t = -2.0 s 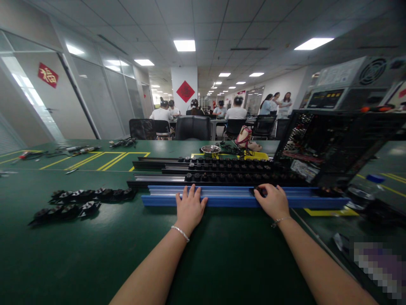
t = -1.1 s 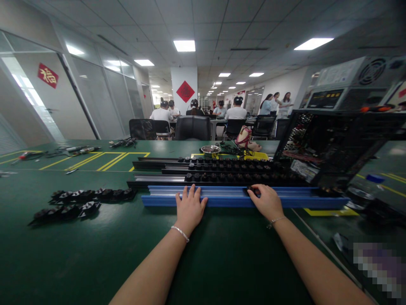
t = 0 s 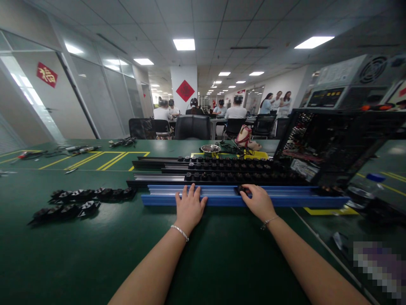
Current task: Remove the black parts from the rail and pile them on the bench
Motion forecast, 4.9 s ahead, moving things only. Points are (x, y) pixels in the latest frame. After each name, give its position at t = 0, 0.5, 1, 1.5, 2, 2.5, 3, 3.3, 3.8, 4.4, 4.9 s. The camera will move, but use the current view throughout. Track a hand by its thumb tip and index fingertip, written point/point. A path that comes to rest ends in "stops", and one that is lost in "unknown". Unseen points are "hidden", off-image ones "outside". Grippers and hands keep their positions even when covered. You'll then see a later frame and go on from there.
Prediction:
small black plastic fan part: (244, 191) (243, 190) (243, 190) (243, 190) (243, 191) (240, 189) (234, 190) (232, 190) (227, 190) (222, 190) (220, 190)
right hand: (243, 191)/(242, 188) (243, 191)/(241, 188) (243, 191)/(242, 188) (243, 192)/(242, 188) (243, 192)/(242, 187) (242, 192)/(242, 189) (239, 194)/(236, 189) (239, 194)/(234, 188) (234, 197)/(229, 188) (230, 201)/(225, 188) (230, 202)/(225, 191)

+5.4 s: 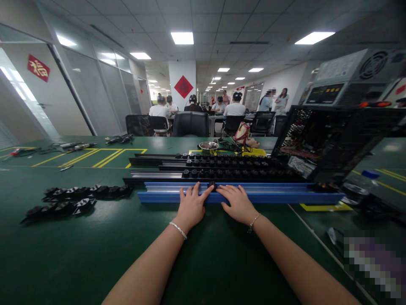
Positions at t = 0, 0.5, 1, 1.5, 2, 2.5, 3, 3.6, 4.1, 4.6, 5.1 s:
small black plastic fan part: (213, 186) (208, 187) (205, 186) (202, 186) (200, 186) (187, 187) (177, 186) (166, 186) (162, 187) (155, 186) (148, 185)
left hand: (202, 205)/(212, 186) (205, 206)/(212, 186) (206, 201)/(212, 187) (210, 203)/(208, 185) (215, 198)/(206, 185) (202, 195)/(193, 184) (193, 191)/(181, 182) (181, 186)/(172, 182) (175, 186)/(169, 181) (167, 185)/(164, 181) (158, 184)/(156, 181)
right hand: (223, 203)/(216, 190) (221, 205)/(213, 191) (229, 199)/(222, 185) (232, 202)/(227, 188) (232, 202)/(228, 192) (233, 202)/(229, 194) (227, 199)/(229, 194) (231, 191)/(230, 195) stops

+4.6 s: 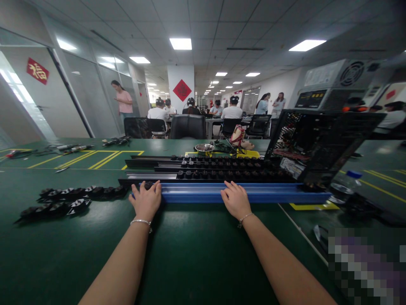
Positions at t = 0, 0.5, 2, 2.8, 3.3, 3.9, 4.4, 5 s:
small black plastic fan part: (148, 186) (141, 185) hidden (91, 205) (90, 201) stops
small black plastic fan part: (306, 187) (306, 187) (306, 187) (306, 187) (306, 187) (306, 187) (301, 184) (297, 183)
left hand: (160, 184)/(157, 182) (151, 184)/(150, 181) unknown

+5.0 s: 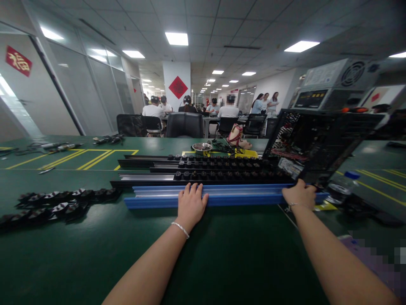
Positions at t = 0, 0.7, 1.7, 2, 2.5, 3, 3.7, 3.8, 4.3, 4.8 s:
small black plastic fan part: (299, 186) (289, 186) (281, 187) (280, 187) (276, 187) (274, 187) (269, 187) (267, 187) (263, 188) (260, 188)
right hand: (285, 187)/(299, 181) (284, 186)/(290, 183) (275, 186)/(279, 183) (273, 186)/(278, 183) (270, 186)/(274, 183) (268, 186)/(271, 183) (263, 186)/(264, 183) (261, 186)/(263, 184) (257, 186)/(258, 184) (253, 186)/(255, 185)

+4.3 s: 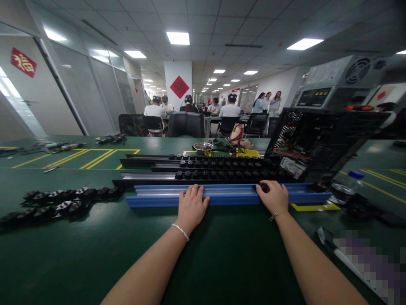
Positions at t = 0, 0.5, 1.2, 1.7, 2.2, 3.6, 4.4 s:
small black plastic fan part: (265, 187) (261, 188) (258, 188) (254, 188) (250, 188) (239, 188) (231, 188)
right hand: (258, 185)/(260, 184) (254, 185)/(256, 184) (254, 188)/(254, 185) (249, 187)/(249, 183) (245, 188)/(246, 184) (242, 188)/(241, 190) (235, 191)/(234, 191)

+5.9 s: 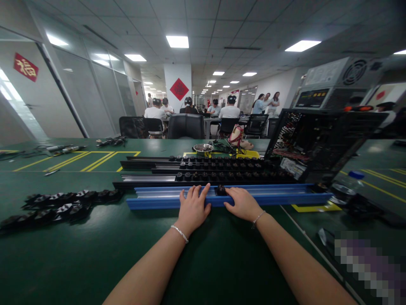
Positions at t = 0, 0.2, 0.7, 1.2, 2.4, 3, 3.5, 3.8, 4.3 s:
small black plastic fan part: (221, 191) (219, 190) (215, 190) (212, 190) (204, 190) (199, 190) (195, 190) (193, 190) (188, 190)
left hand: (209, 203)/(209, 185) (209, 204)/(210, 184) (209, 205)/(212, 186) (209, 206)/(213, 187) (211, 206)/(211, 189) (208, 206)/(206, 189) (208, 205)/(202, 188) (209, 203)/(199, 188) (204, 202)/(192, 188)
right hand: (226, 203)/(223, 191) (224, 203)/(221, 190) (226, 205)/(218, 190) (222, 205)/(216, 189) (216, 205)/(212, 192) (213, 206)/(212, 196) stops

